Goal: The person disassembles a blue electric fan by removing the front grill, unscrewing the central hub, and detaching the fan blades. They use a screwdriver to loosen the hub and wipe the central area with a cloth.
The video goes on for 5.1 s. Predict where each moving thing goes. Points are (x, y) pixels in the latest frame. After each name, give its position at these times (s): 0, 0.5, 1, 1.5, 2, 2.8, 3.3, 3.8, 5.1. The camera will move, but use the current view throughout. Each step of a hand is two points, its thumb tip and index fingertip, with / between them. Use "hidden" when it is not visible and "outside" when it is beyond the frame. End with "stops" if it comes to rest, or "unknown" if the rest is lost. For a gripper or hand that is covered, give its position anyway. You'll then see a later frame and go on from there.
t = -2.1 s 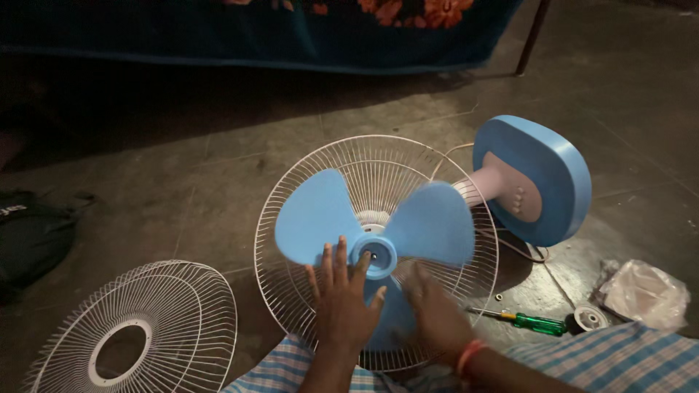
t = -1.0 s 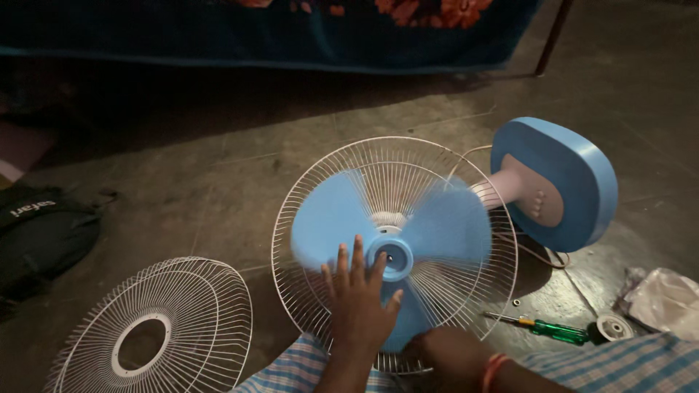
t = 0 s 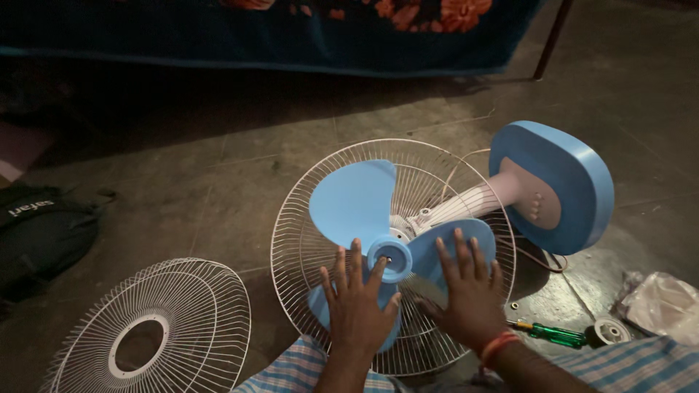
left hand: (399, 298)/(382, 255) (396, 299)/(379, 256) (395, 302)/(380, 256) (388, 290)/(374, 260) (373, 277)/(285, 259) (369, 267)/(298, 251) (374, 272)/(297, 239) (366, 269)/(288, 244) (369, 272)/(292, 249)
right hand: (416, 302)/(436, 233) (402, 390)/(404, 347) (401, 308)/(409, 282) (403, 265)/(425, 238) (403, 282)/(425, 247) (380, 266)/(400, 199) (395, 261)/(419, 174) (394, 262)/(423, 186) (402, 259)/(444, 199)

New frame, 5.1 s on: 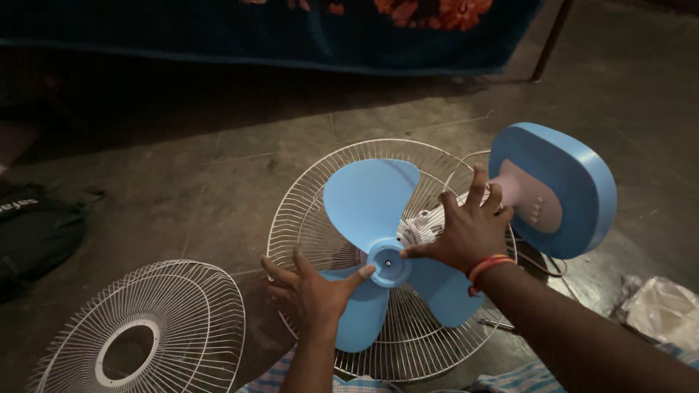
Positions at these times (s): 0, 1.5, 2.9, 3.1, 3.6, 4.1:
small metal nut: hidden hidden hidden (551, 265) (382, 255) (380, 263)
left hand: (371, 271)/(291, 248) (370, 276)/(305, 247) (367, 283)/(320, 259) (363, 271)/(339, 254) (367, 270)/(366, 262) (373, 276)/(370, 265)
right hand: (404, 258)/(446, 197) (416, 260)/(446, 206) (521, 292)/(532, 287) (550, 270)/(553, 278) (389, 267)/(385, 256) (390, 276)/(381, 264)

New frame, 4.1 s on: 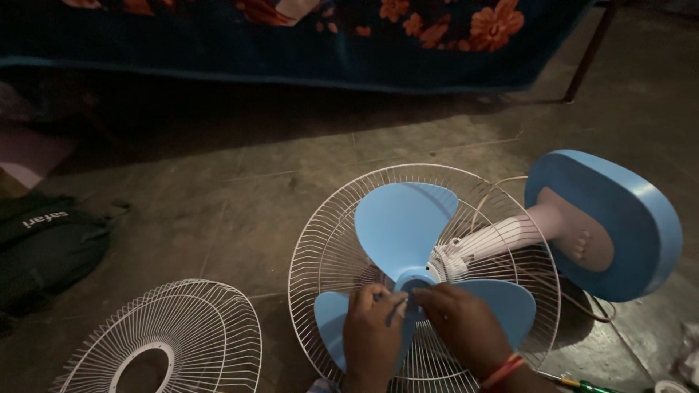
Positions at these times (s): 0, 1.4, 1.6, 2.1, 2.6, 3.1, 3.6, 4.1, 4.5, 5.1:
left hand: (404, 307)/(401, 295) (407, 304)/(404, 292) (408, 304)/(403, 294) (407, 300)/(400, 296) (405, 294)/(403, 291) (407, 298)/(402, 293) (408, 296)/(404, 290) (406, 296)/(401, 293) (407, 294)/(411, 292) (396, 293)/(387, 287)

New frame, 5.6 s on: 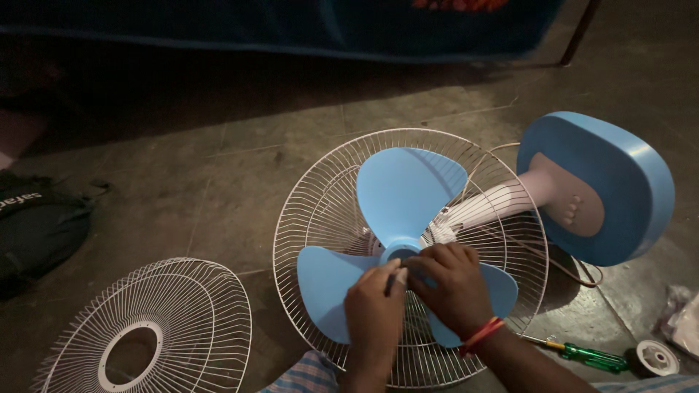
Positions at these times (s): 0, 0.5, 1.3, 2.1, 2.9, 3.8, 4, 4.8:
blue three-blade fan propeller: (402, 258) (400, 260) (404, 257) (399, 262) (398, 271) stops
blue and white table fan body with rear grill: (511, 196) (511, 196) (511, 196) (511, 196) (502, 210) (511, 211) stops
left hand: (402, 271)/(397, 260) (396, 272)/(395, 266) (398, 264)/(396, 260) (392, 267)/(393, 261) (403, 280)/(399, 279) (407, 284)/(407, 272) (402, 286)/(399, 262) (410, 285)/(400, 279)
right hand: (407, 278)/(410, 265) (409, 280)/(408, 269) (409, 280)/(401, 260) (472, 204)/(514, 173) (493, 212)/(493, 211) (500, 207)/(496, 216) (499, 208)/(495, 214) (494, 207)/(494, 214)

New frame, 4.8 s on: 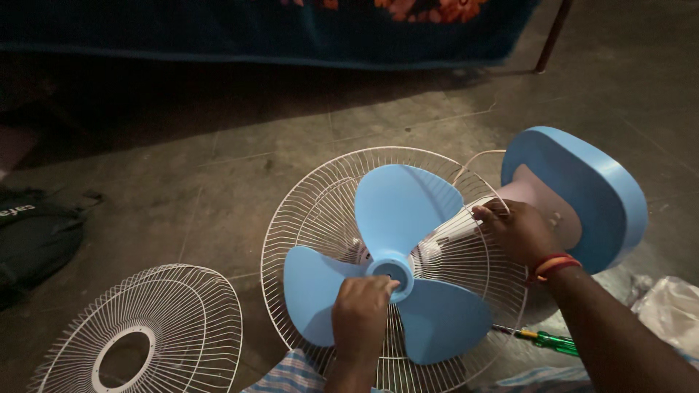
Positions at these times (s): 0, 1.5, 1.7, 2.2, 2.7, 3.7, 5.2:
left hand: (397, 288)/(388, 283) (388, 285)/(381, 281) (390, 288)/(385, 279) (387, 289)/(388, 275) (389, 285)/(383, 275) (384, 285)/(384, 280) (381, 282)/(381, 278)
right hand: (476, 211)/(477, 217) (478, 212)/(477, 220) (479, 212)/(476, 220) (480, 212)/(477, 219) (477, 212)/(476, 219) (477, 212)/(476, 220) (391, 286)/(388, 275)

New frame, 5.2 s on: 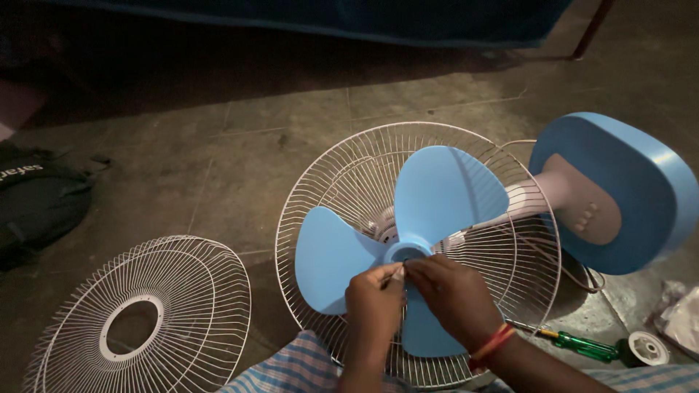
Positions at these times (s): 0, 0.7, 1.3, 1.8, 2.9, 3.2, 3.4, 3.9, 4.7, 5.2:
right hand: (413, 277)/(410, 265) (410, 270)/(415, 268) (422, 276)/(420, 264) (419, 276)/(419, 267) (412, 280)/(409, 264) (417, 274)/(421, 267) (426, 268)/(428, 257) (429, 268)/(438, 262) stops

